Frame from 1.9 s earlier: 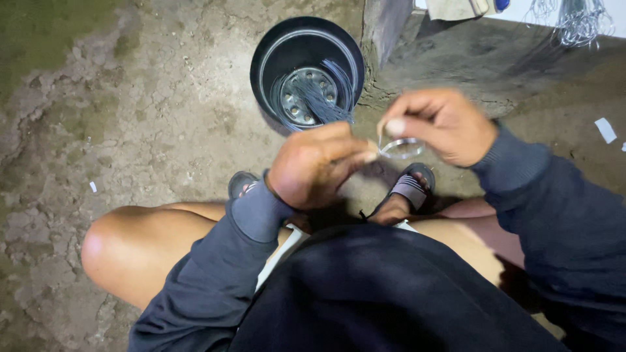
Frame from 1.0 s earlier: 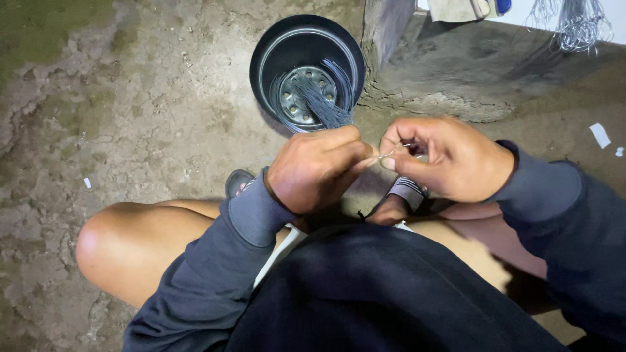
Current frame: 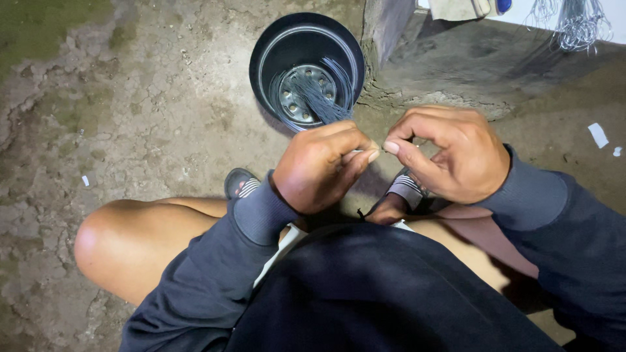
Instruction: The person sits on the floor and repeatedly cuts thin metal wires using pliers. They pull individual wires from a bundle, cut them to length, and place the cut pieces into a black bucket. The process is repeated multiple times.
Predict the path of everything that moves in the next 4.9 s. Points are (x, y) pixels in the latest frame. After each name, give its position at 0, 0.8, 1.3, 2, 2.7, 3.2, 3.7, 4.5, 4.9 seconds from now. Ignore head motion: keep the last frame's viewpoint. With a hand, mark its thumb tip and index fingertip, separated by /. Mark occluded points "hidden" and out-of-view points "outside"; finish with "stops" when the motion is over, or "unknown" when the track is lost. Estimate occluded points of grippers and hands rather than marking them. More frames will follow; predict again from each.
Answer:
looped multi-strand wire hanger: (377, 150) (381, 153) (276, 138) (363, 88) (382, 57) (379, 49) (403, 57) (392, 70) (391, 72)
blue and cream handled pliers: (492, 5) (492, 5) (492, 5) (492, 5) outside outside (418, 127) (388, 136) (389, 137)
left hand: (373, 158)/(369, 152) (372, 163)/(371, 157) (368, 152)/(364, 144) (367, 152)/(363, 107) (345, 109)/(343, 99) (340, 101)/(340, 93) (352, 107)/(349, 99) (354, 116)/(352, 111) (355, 118)/(353, 113)
right hand: (393, 150)/(393, 145) (394, 156)/(390, 158) (389, 153)/(386, 149) (367, 135)/(360, 134) outside outside (420, 145)/(421, 145) (389, 154)/(395, 142) (392, 154)/(398, 142)

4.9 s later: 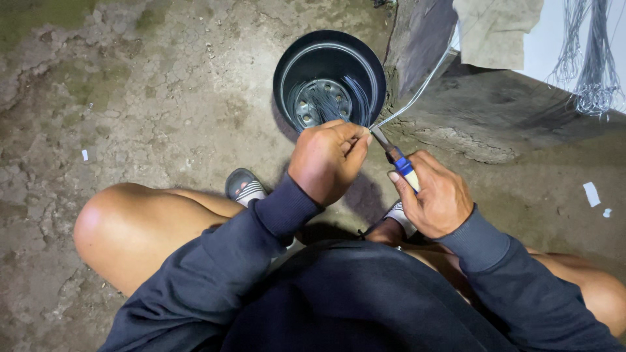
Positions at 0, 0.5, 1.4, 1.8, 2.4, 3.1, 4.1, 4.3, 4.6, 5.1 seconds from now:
looped multi-strand wire hanger: (408, 105) (414, 107) (418, 103) (420, 102) (411, 96) (407, 93) (403, 91) (403, 92) (406, 93) (421, 92)
blue and cream handled pliers: (400, 163) (403, 166) (408, 173) (412, 172) (405, 166) (406, 166) (405, 167) (405, 168) (408, 167) (411, 166)
left hand: (368, 139)/(367, 134) (371, 142)/(373, 146) (368, 143)/(377, 149) (370, 137)/(382, 145) (369, 144)/(369, 131) (371, 141)/(370, 133) (371, 138)/(371, 135) (371, 140)/(373, 138) (371, 139)/(375, 138) (374, 137)/(376, 132)
right hand: (395, 178)/(402, 168) (394, 182)/(396, 167) (395, 185)/(402, 169) (400, 180)/(402, 166) (397, 179)/(403, 173) (395, 178)/(399, 172) (393, 178)/(396, 164) (394, 179)/(398, 167) (396, 178)/(400, 172) (398, 186)/(395, 180)

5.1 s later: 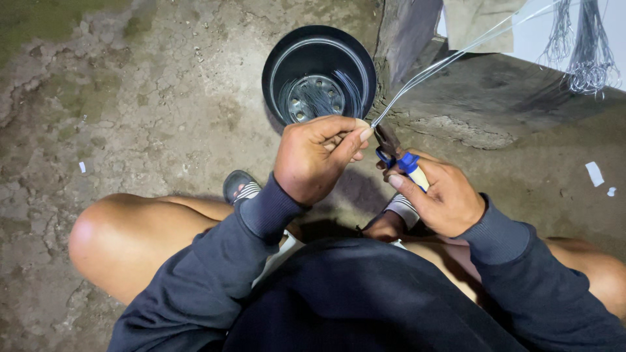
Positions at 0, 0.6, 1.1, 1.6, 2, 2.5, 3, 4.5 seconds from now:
looped multi-strand wire hanger: (411, 85) (407, 90) (410, 93) (419, 96) (417, 95) stops
blue and cream handled pliers: (401, 161) (403, 166) (403, 164) (414, 171) (412, 167) (412, 167) (413, 165) (410, 170)
left hand: (366, 133)/(368, 127) (363, 135)/(370, 134) (362, 134)/(374, 139) (368, 140)/(380, 150) (370, 143)/(380, 148) (374, 151)/(380, 143) stops
right hand: (393, 181)/(390, 174) (394, 181)/(393, 171) (390, 178)/(392, 165) (400, 178)/(401, 175) (400, 180)/(402, 175) (403, 184)/(400, 178) (402, 180)/(404, 172) (398, 183)/(396, 171)

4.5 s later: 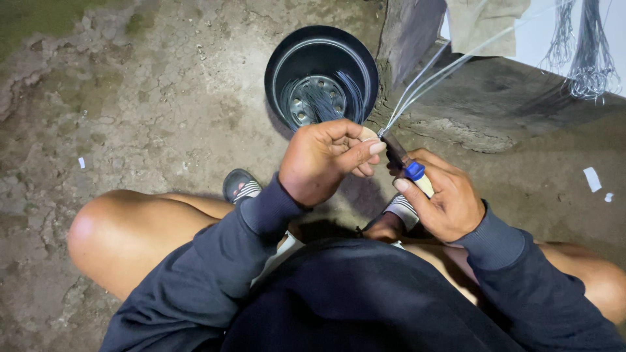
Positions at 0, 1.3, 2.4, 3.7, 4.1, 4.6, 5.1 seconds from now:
looped multi-strand wire hanger: (415, 92) (413, 95) (401, 85) (420, 98) (421, 106) (381, 82) (421, 117)
blue and cream handled pliers: (412, 170) (411, 173) (411, 163) (416, 186) (415, 188) (416, 163) (470, 115)
left hand: (374, 148)/(379, 143) (376, 151)/(379, 148) (371, 142)/(375, 136) (359, 158)/(385, 135) (351, 162)/(381, 138) (354, 140)/(370, 117) (384, 176)/(393, 159)
right hand: (399, 183)/(398, 171) (400, 189)/(397, 183) (409, 181)/(394, 175) (425, 204)/(401, 213) (425, 207)/(414, 225) (418, 179)/(407, 186) (418, 142)/(443, 156)

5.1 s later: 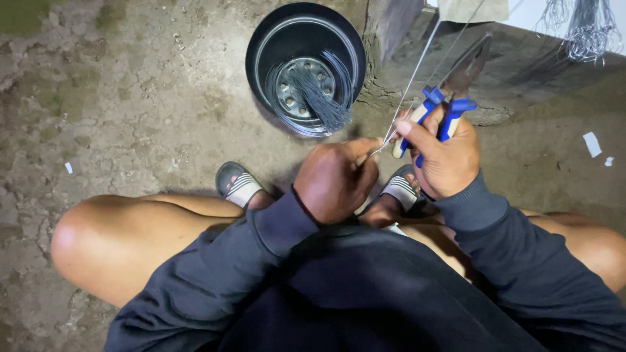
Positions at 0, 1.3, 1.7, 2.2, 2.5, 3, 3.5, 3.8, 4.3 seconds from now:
looped multi-strand wire hanger: (405, 103) (427, 45) (408, 16) (439, 37) (470, 64) (473, 63) (439, 56) (447, 50) (428, 54)
blue and cream handled pliers: (447, 100) outside outside outside stops
left hand: (373, 161)/(381, 144) (386, 109)/(385, 102) (377, 95)/(386, 96) (382, 110)/(401, 123) (386, 132)/(396, 153) (391, 134)/(403, 154) (377, 126)/(389, 143) (375, 128)/(383, 145) (372, 126)/(380, 132)
right hand: (404, 126)/(428, 137) outside outside (417, 95)/(391, 94) (428, 116)/(414, 110) (426, 102)/(413, 97) (414, 86)/(399, 85) (423, 76)/(406, 78) (392, 103)/(379, 90)

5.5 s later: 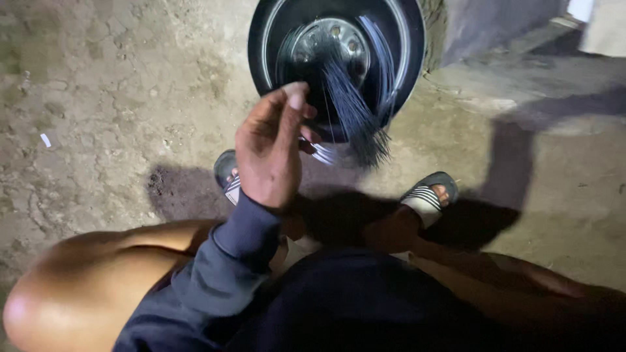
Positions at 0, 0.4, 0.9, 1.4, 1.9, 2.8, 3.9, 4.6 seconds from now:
single thin metal wire: hidden hidden hidden hidden (396, 142) (420, 272) (350, 347) (364, 266)
left hand: (297, 101)/(307, 88) (329, 136)/(329, 129) (347, 173)/(350, 166) (361, 144)/(362, 138) (389, 152)/(390, 145) (385, 272)/(394, 276) outside (286, 253)/(297, 230)

